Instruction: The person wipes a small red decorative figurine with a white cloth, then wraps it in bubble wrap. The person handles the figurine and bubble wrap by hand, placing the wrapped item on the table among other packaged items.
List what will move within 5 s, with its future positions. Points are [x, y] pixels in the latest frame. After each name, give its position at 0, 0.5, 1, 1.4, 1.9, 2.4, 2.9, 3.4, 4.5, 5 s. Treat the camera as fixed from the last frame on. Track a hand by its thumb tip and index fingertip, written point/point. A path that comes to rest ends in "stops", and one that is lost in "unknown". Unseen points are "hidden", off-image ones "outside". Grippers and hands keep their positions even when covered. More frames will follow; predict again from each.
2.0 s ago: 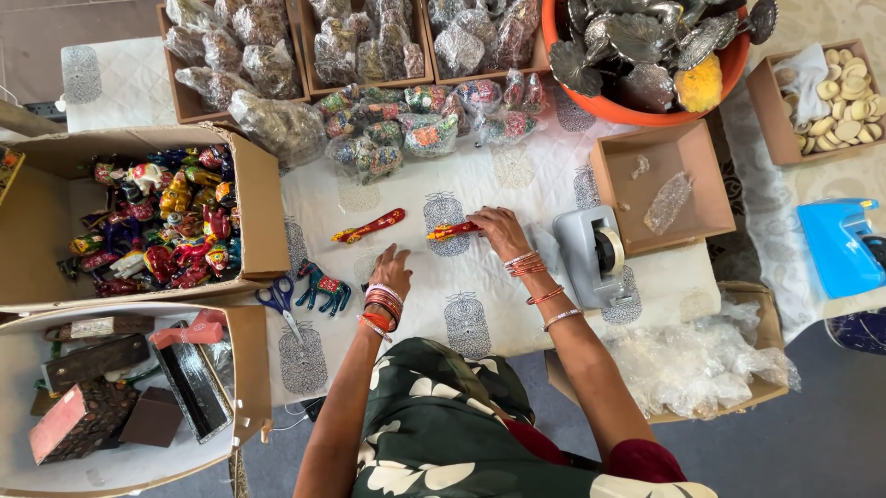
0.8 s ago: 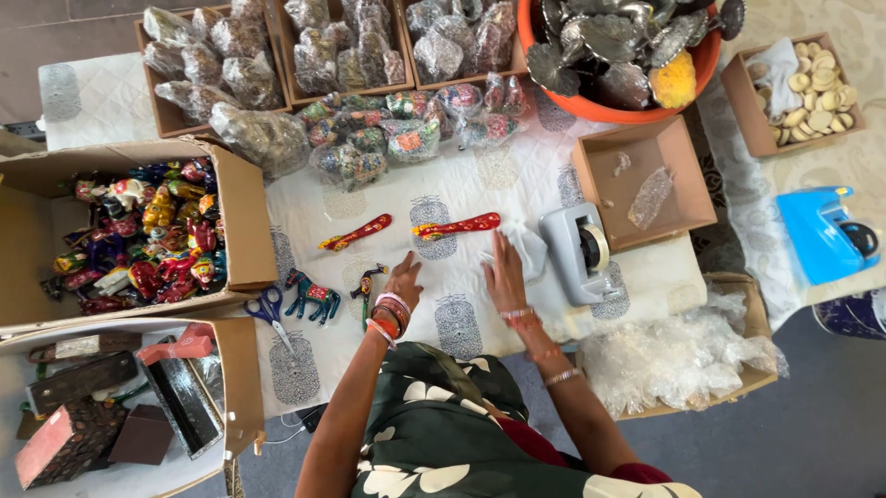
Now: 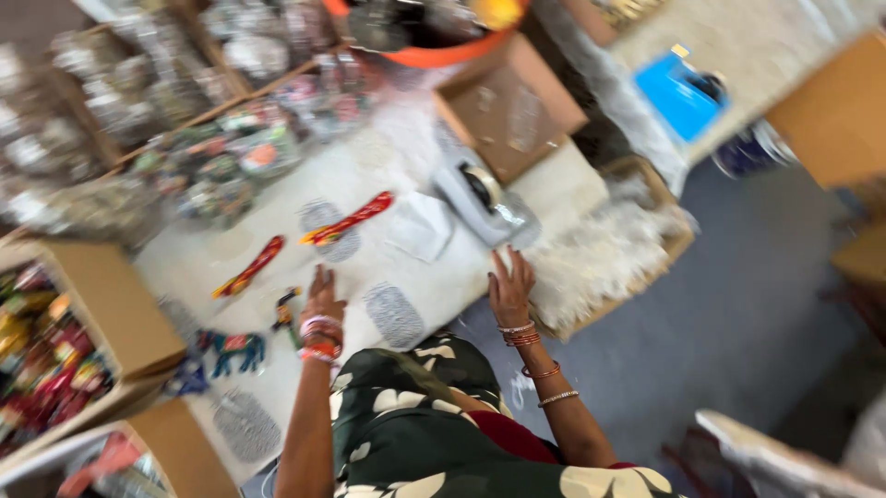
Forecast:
clear bubble wrap sheet: hidden hidden hidden hidden hidden [626, 251] [629, 239] [449, 249] [348, 263] [356, 249]
left hand: [346, 304]/[330, 270] [343, 304]/[330, 269] [344, 304]/[330, 269] [346, 303]/[331, 269] [344, 306]/[328, 272] [344, 309]/[329, 275] [338, 308]/[324, 274] [457, 287]/[416, 246] [278, 296]/[268, 266] [299, 270]/[296, 260]
right hand: [488, 275]/[490, 251] [556, 277]/[571, 261] [652, 269]/[641, 262] [657, 271]/[643, 263] [540, 266]/[584, 239] [645, 267]/[632, 256] [649, 254]/[633, 240] [488, 237]/[466, 228] [430, 241]/[429, 229] [424, 221]/[432, 205]

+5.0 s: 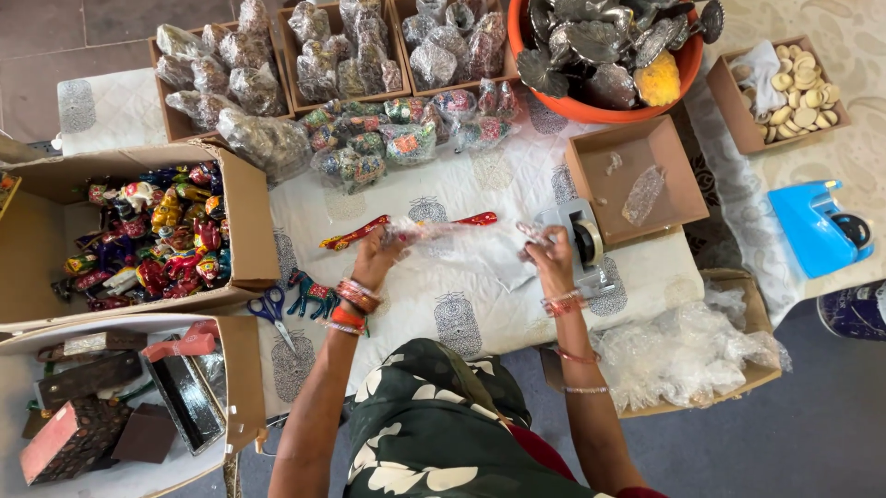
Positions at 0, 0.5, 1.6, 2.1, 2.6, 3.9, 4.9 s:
clear bubble wrap sheet: [460, 246] [450, 237] hidden [449, 277] [442, 254] [445, 264] [422, 252]
left hand: [406, 244]/[406, 235] [386, 221]/[388, 217] [440, 260]/[400, 171] [427, 220]/[432, 214] [382, 219]/[384, 218] [414, 257]/[416, 279] [384, 280]/[423, 260]
right hand: [529, 245]/[541, 234] [514, 224]/[512, 189] [467, 233]/[440, 220] [488, 302]/[463, 265] [516, 269]/[513, 259] [505, 236]/[505, 240] [465, 238]/[466, 232]

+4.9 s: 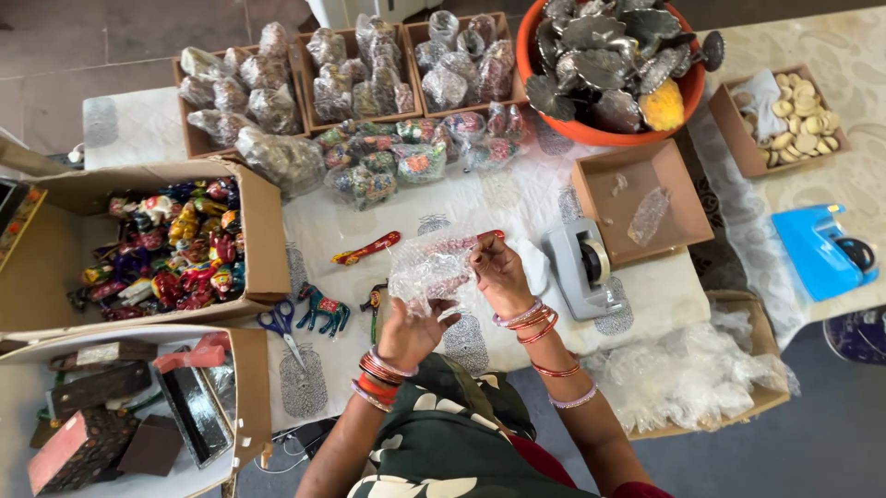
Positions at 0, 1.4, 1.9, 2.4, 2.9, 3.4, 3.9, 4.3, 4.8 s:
clear bubble wrap sheet: [432, 271] [429, 284] [479, 245] [469, 247] [469, 247] [461, 240] [451, 242] stops
left hand: [393, 298]/[432, 279] [428, 284]/[430, 270] [431, 292]/[435, 275] [408, 236]/[409, 237] [412, 230]/[409, 230] [409, 230]/[404, 227] [409, 240]/[404, 238] [416, 239]/[402, 235] [381, 236]/[377, 232]
right hand: [474, 258]/[476, 252] [501, 245]/[435, 265] [559, 220]/[549, 205] [536, 223]/[537, 219] [525, 235]/[536, 228] [513, 235]/[508, 224] [479, 235]/[473, 215] [477, 238]/[466, 230] [490, 257]/[490, 250]

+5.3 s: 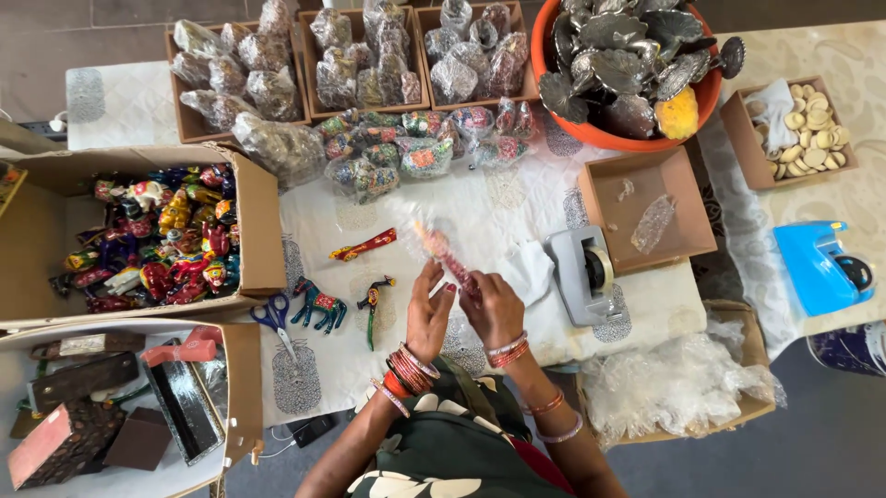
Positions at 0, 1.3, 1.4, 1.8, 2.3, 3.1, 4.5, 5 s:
red painted figurine: [447, 259] [405, 286] [417, 293] [447, 323] [449, 317] [447, 320] [421, 330] [420, 327]
clear bubble wrap sheet: [436, 243] [399, 300] [413, 311] [446, 349] [448, 346] [452, 321] [425, 332] [423, 330]
left hand: [450, 291]/[435, 263] [435, 305]/[425, 276] [437, 319]/[424, 277] [463, 372]/[467, 341] [472, 366]/[478, 326] [467, 361]/[467, 326] [459, 366]/[467, 328] [458, 359]/[465, 318]
right hand: [464, 292]/[472, 275] [454, 333]/[478, 293] [464, 342]/[480, 290] [477, 318]/[466, 288] [510, 337]/[541, 277] [484, 316]/[485, 305] [486, 333]/[489, 272] [483, 329]/[489, 318]

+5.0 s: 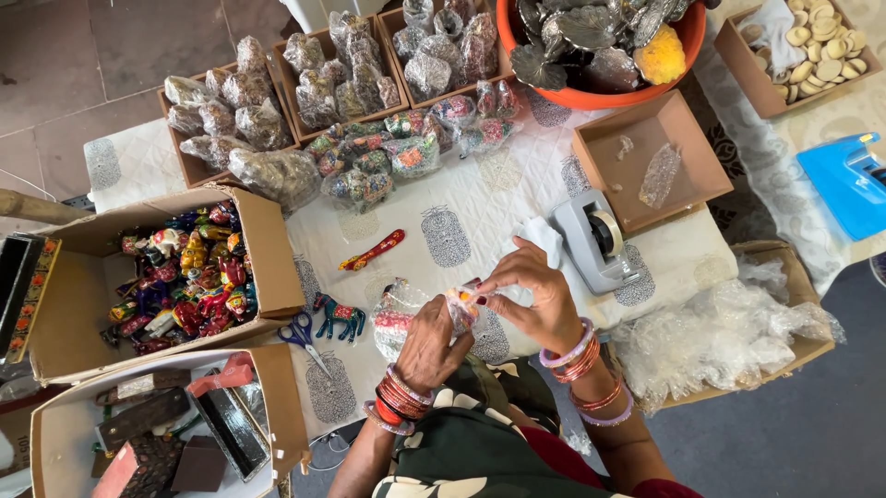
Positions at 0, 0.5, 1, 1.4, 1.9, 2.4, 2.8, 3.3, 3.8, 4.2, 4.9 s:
red painted figurine: [429, 313] [449, 298] [451, 306] [453, 310] [455, 306] [457, 307] [455, 301] [450, 296] [452, 291] [451, 285] [454, 275]
clear bubble wrap sheet: [425, 313] [452, 299] [458, 310] [462, 311] [465, 309] [466, 308] [464, 303] [457, 302] [459, 295] [455, 289] [455, 279]
left hand: [466, 337]/[466, 296] [472, 319]/[404, 271] [477, 324]/[441, 294] [480, 328]/[444, 288] [487, 327]/[449, 282] [486, 327]/[451, 282] [486, 323]/[448, 274] [486, 315]/[447, 293] [484, 314]/[463, 280] [479, 311]/[448, 282] [474, 299]/[434, 264]
right hand: [481, 303]/[484, 291] [461, 314]/[456, 306] [505, 304]/[519, 272] [494, 286]/[492, 275] [496, 296]/[493, 263] [493, 280]/[500, 262] [494, 281]/[494, 276] [498, 287]/[496, 282] [495, 280]/[494, 274] [489, 295]/[484, 288] [482, 302]/[469, 285]

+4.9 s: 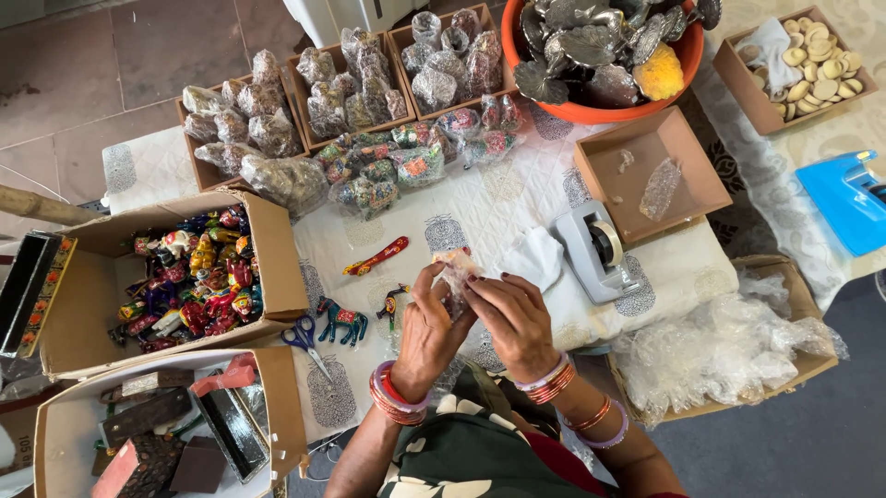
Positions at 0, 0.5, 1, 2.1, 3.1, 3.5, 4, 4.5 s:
red painted figurine: [455, 278] [451, 276] [448, 273] [452, 298] [452, 286] [441, 277] [451, 298] [453, 301]
clear bubble wrap sheet: [455, 282] [454, 283] [452, 279] [445, 294] [450, 286] [437, 278] [445, 292] [445, 293]
left hand: [475, 303]/[436, 267] [480, 306]/[435, 278] [475, 303]/[433, 273] [453, 304]/[435, 247] [457, 301]/[436, 258] [444, 291]/[407, 250] [435, 309]/[427, 252] [444, 318]/[425, 253]
right hand: [482, 305]/[469, 288] [510, 292]/[489, 277] [492, 291]/[462, 279] [469, 313]/[477, 295] [488, 281]/[487, 274] [529, 297]/[543, 273] [464, 322]/[465, 286] [480, 309]/[487, 288]

